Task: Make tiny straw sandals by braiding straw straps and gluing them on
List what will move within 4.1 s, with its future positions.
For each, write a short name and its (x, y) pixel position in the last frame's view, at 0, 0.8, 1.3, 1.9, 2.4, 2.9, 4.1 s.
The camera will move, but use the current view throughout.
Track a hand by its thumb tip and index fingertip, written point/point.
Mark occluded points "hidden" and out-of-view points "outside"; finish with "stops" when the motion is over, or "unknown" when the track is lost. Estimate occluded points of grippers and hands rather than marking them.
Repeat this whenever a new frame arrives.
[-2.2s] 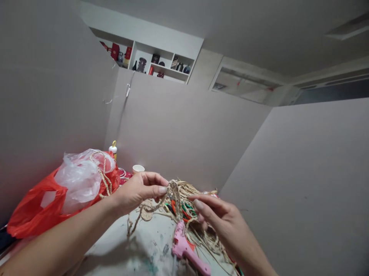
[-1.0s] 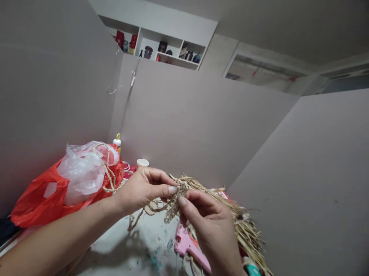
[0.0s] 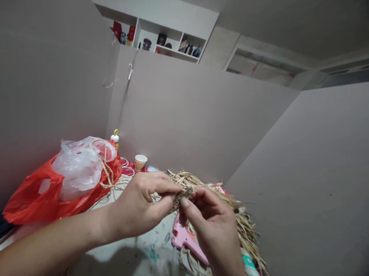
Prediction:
braided straw sandal sole with trailing braid: (182, 196) (183, 201) (183, 206) (184, 203) (187, 200) (188, 190) (183, 192)
left hand: (175, 195)/(192, 204) (180, 196)/(181, 199) (183, 200)/(176, 206) (186, 200)/(175, 196) (185, 203)/(175, 198) (185, 201)/(175, 186) (181, 203)/(184, 193)
right hand: (180, 197)/(183, 204) (187, 198)/(189, 200) (186, 200)/(190, 207) (186, 197)/(191, 205) (192, 196)/(193, 199) (192, 197)/(190, 195) (184, 196)/(184, 200)

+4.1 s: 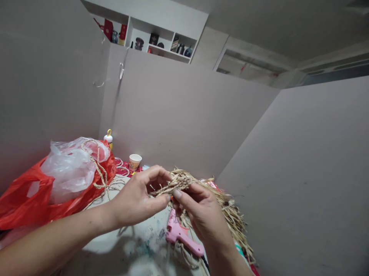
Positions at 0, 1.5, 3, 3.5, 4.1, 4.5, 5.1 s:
braided straw sandal sole with trailing braid: (173, 187) (171, 196) (172, 182) (179, 193) (180, 195) (182, 206) (179, 208)
left hand: (171, 198)/(174, 188) (174, 194)/(166, 192) (160, 184)/(161, 186) (165, 193)/(166, 195) (166, 194)/(163, 190) (172, 201)/(169, 199) (169, 196)/(168, 198)
right hand: (174, 191)/(174, 195) (172, 197)/(172, 203) (220, 187)/(220, 189) (187, 200)/(183, 189) (193, 206)/(203, 166) (176, 210)/(171, 200) (179, 217)/(175, 203)

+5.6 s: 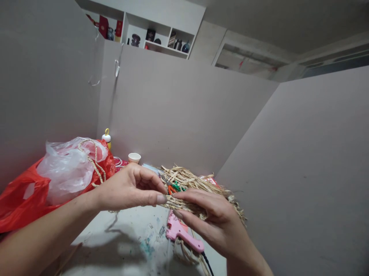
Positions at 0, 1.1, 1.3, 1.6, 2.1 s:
braided straw sandal sole with trailing braid: (182, 205) (172, 196) (171, 195) (170, 184) (165, 184)
left hand: (166, 199)/(168, 199) (163, 191)/(167, 199) (166, 192)/(172, 190) (151, 161)/(150, 169) (167, 182)/(171, 181)
right hand: (176, 210)/(172, 200) (165, 206)/(159, 190) (166, 198)/(164, 207) (168, 184)/(171, 196) (158, 182)/(156, 191)

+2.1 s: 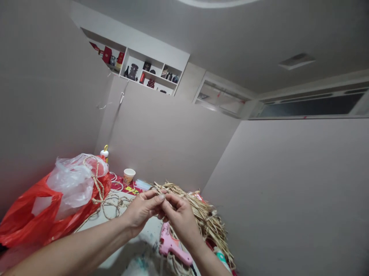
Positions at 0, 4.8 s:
braided straw sandal sole with trailing braid: (164, 198) (133, 244)
left hand: (166, 196)/(168, 196) (134, 246)/(132, 238)

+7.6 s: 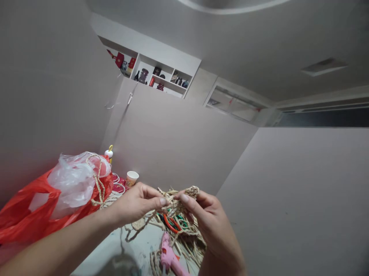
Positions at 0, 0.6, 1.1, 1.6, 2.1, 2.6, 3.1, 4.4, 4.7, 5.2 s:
braided straw sandal sole with trailing braid: (183, 195) (183, 198) (185, 196) (184, 195) (183, 193) (181, 187) (182, 196) (186, 193) stops
left hand: (171, 201)/(169, 215) (168, 206)/(172, 212) (168, 205)/(174, 207) (167, 204)/(172, 208) (166, 200)/(168, 204) (160, 196)/(164, 197) (166, 195)/(165, 202) (176, 210)/(172, 206) (176, 208)/(177, 205) (176, 211)/(176, 211)
right hand: (180, 194)/(177, 204) (181, 193)/(181, 207) (184, 190)/(182, 200) (182, 188)/(179, 199) (184, 186)/(177, 192) (185, 187)/(175, 182) (177, 200)/(177, 208) (181, 197)/(180, 207) (181, 196)/(180, 205) (183, 194)/(181, 203)

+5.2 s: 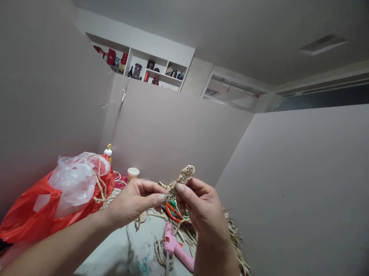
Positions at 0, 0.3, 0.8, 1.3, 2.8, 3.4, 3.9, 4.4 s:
braided straw sandal sole with trailing braid: (181, 182) (180, 183) (169, 180) (171, 189) (166, 207) (161, 199) (163, 204) (148, 176)
left hand: (171, 200)/(172, 201) (168, 191)/(171, 189) (162, 188)/(158, 177) (164, 203)/(164, 190) (165, 199)/(176, 214) (164, 194)/(167, 197) (166, 199)/(166, 202) (150, 171)/(150, 174)
right hand: (177, 185)/(176, 193) (177, 185)/(176, 192) (165, 187)/(161, 189) (179, 187)/(180, 161) (174, 192)/(172, 164) (175, 194)/(174, 163) (177, 187)/(177, 164) (169, 172)/(162, 175)

